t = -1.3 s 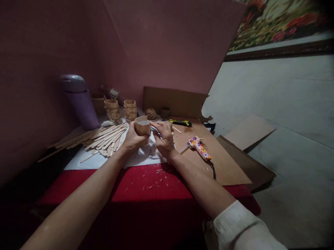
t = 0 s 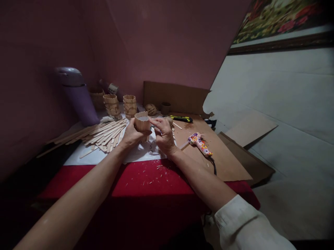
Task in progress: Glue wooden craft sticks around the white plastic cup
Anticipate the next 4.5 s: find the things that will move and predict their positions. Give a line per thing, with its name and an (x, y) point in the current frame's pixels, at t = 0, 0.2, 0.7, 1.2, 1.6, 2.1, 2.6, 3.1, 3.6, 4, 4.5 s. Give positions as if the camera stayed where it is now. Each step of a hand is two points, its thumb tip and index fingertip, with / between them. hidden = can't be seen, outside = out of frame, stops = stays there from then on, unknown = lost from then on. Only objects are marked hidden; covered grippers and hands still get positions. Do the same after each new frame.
left hand: (152, 132)/(143, 122) (151, 131)/(142, 121) (146, 122)/(142, 119) stops
right hand: (156, 130)/(145, 118) (156, 130)/(145, 118) (156, 132)/(146, 129) (152, 131)/(144, 129) (147, 133)/(143, 131) (147, 134)/(144, 132) (148, 134)/(143, 133) (158, 123)/(153, 121) (156, 123)/(152, 125) (154, 127)/(147, 118) (153, 129)/(145, 120)

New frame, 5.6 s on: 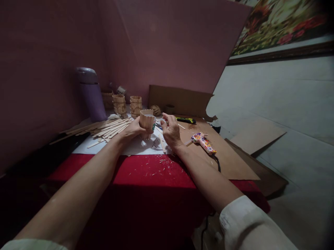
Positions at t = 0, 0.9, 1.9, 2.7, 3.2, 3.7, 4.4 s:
left hand: (154, 132)/(151, 122) (150, 130)/(148, 120) (151, 117)/(153, 116) (153, 113)/(155, 115) (154, 112)/(154, 117) (156, 115)/(155, 117) (156, 115)/(155, 117)
right hand: (161, 120)/(160, 114) (158, 121)/(155, 118) (151, 127)/(150, 117) (152, 125)/(150, 118) (151, 126)/(149, 120) (152, 126)/(151, 121) (152, 126)/(152, 121)

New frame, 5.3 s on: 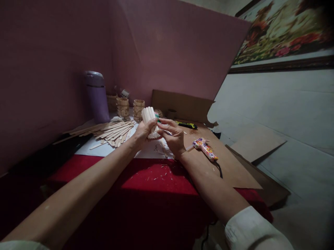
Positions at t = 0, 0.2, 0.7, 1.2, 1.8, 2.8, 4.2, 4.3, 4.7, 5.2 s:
white plastic cup covered with craft sticks: (151, 122) (151, 122) (149, 121) (152, 128) (151, 128) hidden (148, 129) stops
left hand: (160, 118)/(158, 119) (161, 118)/(159, 119) (158, 118)/(154, 117) (159, 136)/(156, 123) (153, 133)/(154, 120) unknown
right hand: (157, 129)/(156, 124) (157, 129)/(156, 124) (156, 128)/(153, 122) (170, 119)/(163, 119) (169, 119)/(160, 122) (166, 120)/(158, 124) (167, 124)/(164, 127) (168, 125)/(166, 127) (170, 125)/(169, 127) (159, 137)/(163, 138)

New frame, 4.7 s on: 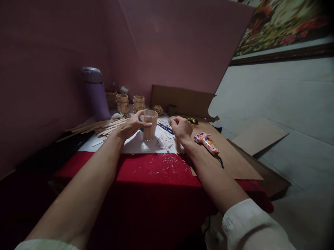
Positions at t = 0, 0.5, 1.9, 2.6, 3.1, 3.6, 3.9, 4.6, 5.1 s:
white plastic cup covered with craft sticks: (149, 125) (150, 125) (144, 118) (140, 111) (135, 111) (137, 111) (142, 113) (143, 114) (146, 116)
left hand: (151, 127)/(153, 114) (149, 128)/(154, 114) (146, 110)/(150, 112) (137, 101)/(145, 101) (130, 100)/(134, 99) (132, 101)/(139, 100) (138, 103)/(146, 103) (139, 104)/(148, 106) (144, 109)/(150, 107)
right hand: (171, 120)/(170, 122) (160, 133)/(164, 134) (157, 124)/(161, 127) (159, 126)/(157, 131) (165, 129)/(163, 126) (166, 116)/(167, 121) (160, 122)/(161, 122) (164, 125)/(164, 125) (197, 133)/(204, 134)

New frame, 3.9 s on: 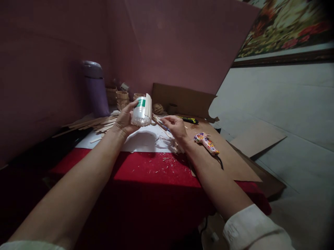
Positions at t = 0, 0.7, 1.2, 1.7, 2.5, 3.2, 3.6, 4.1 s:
white plastic cup covered with craft sticks: (142, 111) (143, 112) (146, 114) (149, 115) (158, 119) (161, 123) stops
floral-patterned hot glue gun: (206, 142) (206, 142) (206, 142) (210, 136) (194, 120) (182, 125) stops
left hand: (139, 100)/(147, 101) (140, 101)/(148, 104) (145, 106)/(151, 105) (148, 108)/(152, 108) (158, 113)/(164, 115) (163, 118)/(167, 120) stops
right hand: (160, 121)/(161, 121) (164, 123)/(164, 124) (197, 133)/(204, 135) (206, 137)/(212, 142) (190, 130)/(193, 147) (174, 137)/(182, 146) (173, 137)/(184, 148) (175, 136)/(187, 146)

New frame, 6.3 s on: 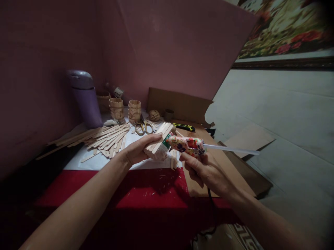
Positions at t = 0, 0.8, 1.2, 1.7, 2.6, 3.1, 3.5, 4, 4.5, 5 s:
floral-patterned hot glue gun: (188, 147) (191, 144) (193, 142) (196, 139) (201, 141) (194, 141) (194, 141) (193, 140) (195, 138) (203, 134)
right hand: (179, 152)/(184, 163) (183, 149)/(187, 161) (185, 147)/(187, 159) (189, 143)/(190, 156) (198, 146)/(190, 154) (187, 145)/(187, 157) (188, 145)/(188, 157) (187, 143)/(187, 156) (189, 141)/(189, 156) (196, 140)/(201, 154)

